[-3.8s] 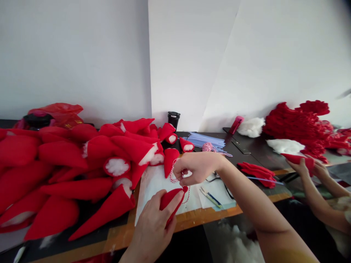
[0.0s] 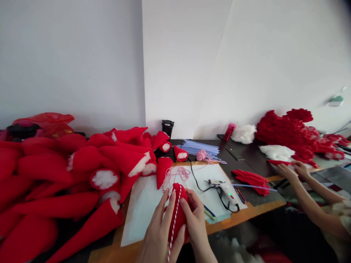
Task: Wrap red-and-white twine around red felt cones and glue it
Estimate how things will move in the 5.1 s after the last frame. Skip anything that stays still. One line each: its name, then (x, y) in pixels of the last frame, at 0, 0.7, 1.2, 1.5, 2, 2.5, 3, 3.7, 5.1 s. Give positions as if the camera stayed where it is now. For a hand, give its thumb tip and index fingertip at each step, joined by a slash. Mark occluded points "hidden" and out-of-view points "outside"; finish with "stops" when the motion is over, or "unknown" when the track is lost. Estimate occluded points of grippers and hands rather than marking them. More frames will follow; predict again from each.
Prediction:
stuffed red felt cone: (178, 213) (182, 199) (182, 205) (191, 194) (186, 202) (182, 212) (182, 215) (177, 223) (184, 222)
red-and-white twine: (176, 212) (179, 190) (197, 212) (189, 200) (185, 182) (183, 183) (183, 198) (173, 197) (177, 194)
left hand: (178, 222)/(175, 194) (175, 215)/(180, 192) (174, 220)/(170, 232) (187, 202)/(182, 208) (182, 187)/(182, 194) (179, 189)/(175, 202) (179, 193)/(180, 199) (180, 202)/(173, 202) (170, 194)/(169, 201)
right hand: (181, 197)/(179, 192) (179, 200)/(180, 190) (186, 191)/(189, 185) (188, 194)/(194, 184) (190, 191)/(192, 183) (191, 194)/(194, 180) (178, 214)/(180, 192) (182, 208)/(190, 188) (199, 228)/(187, 202)

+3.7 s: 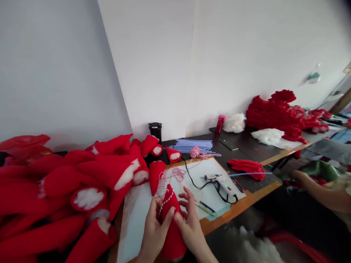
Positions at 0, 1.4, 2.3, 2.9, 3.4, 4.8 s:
stuffed red felt cone: (172, 230) (179, 227) (163, 233) (164, 223) (164, 198) (168, 192)
red-and-white twine: (165, 202) (168, 199) (165, 195) (173, 186) (181, 192) (178, 225)
left hand: (173, 207)/(166, 207) (160, 201)/(161, 208) (166, 205)/(166, 209) unknown
right hand: (175, 213)/(184, 189) (193, 232)/(181, 205) (176, 238)/(170, 214) (172, 190)/(170, 183) (177, 185)/(180, 183) (183, 197)/(185, 194)

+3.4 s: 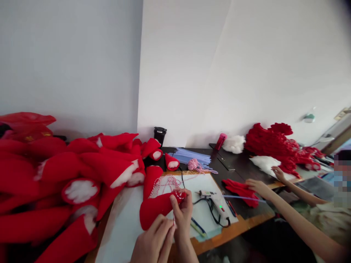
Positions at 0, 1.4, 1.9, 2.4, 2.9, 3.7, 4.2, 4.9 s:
stuffed red felt cone: (158, 207) (163, 202) (153, 231) (155, 242) (158, 255) (149, 244) (146, 243) (148, 228)
red-and-white twine: (177, 205) (167, 241) (162, 246) (166, 215) (164, 227) (162, 211) (160, 207) (152, 215)
right hand: (174, 195)/(177, 194) (178, 210)/(179, 207) (170, 227)/(173, 213) (170, 213)/(167, 218) (150, 227)/(153, 229) (170, 199)/(170, 210) (168, 205)/(166, 215) unknown

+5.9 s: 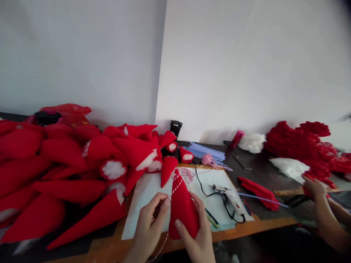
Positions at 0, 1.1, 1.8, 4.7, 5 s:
stuffed red felt cone: (183, 209) (172, 193) (170, 198) (200, 223) (204, 193)
red-and-white twine: (174, 190) (191, 189) (178, 219) (198, 202) (198, 201)
left hand: (171, 201)/(170, 209) (182, 215)/(182, 206) (177, 233)/(181, 237) (180, 173)/(176, 180) unknown
right hand: (179, 219)/(190, 195) (187, 197)/(189, 183) (182, 202)/(184, 197) (222, 215)/(216, 200) (226, 195)/(223, 186)

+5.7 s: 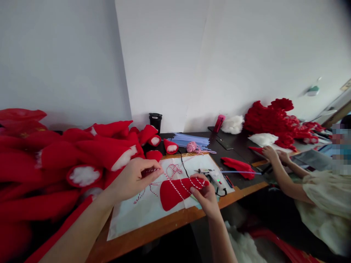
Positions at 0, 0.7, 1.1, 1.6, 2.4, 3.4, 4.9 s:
stuffed red felt cone: (177, 192) (191, 167) (192, 175) (186, 199) (198, 202) (163, 207) (164, 206)
red-and-white twine: (173, 186) (184, 185) (175, 191) (173, 193) (191, 209) (160, 209) (162, 208)
white hot glue gun: (218, 178) (218, 178) (218, 178) (218, 178) (218, 178) (215, 177) (201, 236)
left hand: (163, 172)/(161, 178) (176, 212)/(175, 224) (156, 200)/(157, 206) (168, 171)/(163, 177) (175, 215)/(184, 211) (155, 231)/(163, 223) (160, 222)/(163, 219)
right hand: (192, 188)/(193, 178) (207, 169)/(209, 164) (203, 176)/(206, 170) (203, 194)/(203, 183) (201, 177)/(202, 169) (212, 185)/(214, 180) (198, 251)/(197, 237)

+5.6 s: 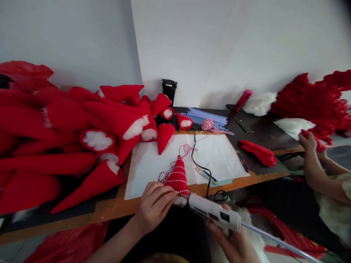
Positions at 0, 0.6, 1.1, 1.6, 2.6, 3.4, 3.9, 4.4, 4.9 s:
white hot glue gun: (214, 212) (223, 207) (219, 202) (214, 196) (210, 200) (211, 192) (217, 194) (213, 190) (210, 188)
right hand: (212, 227)/(216, 208) (215, 220)/(214, 208) unknown

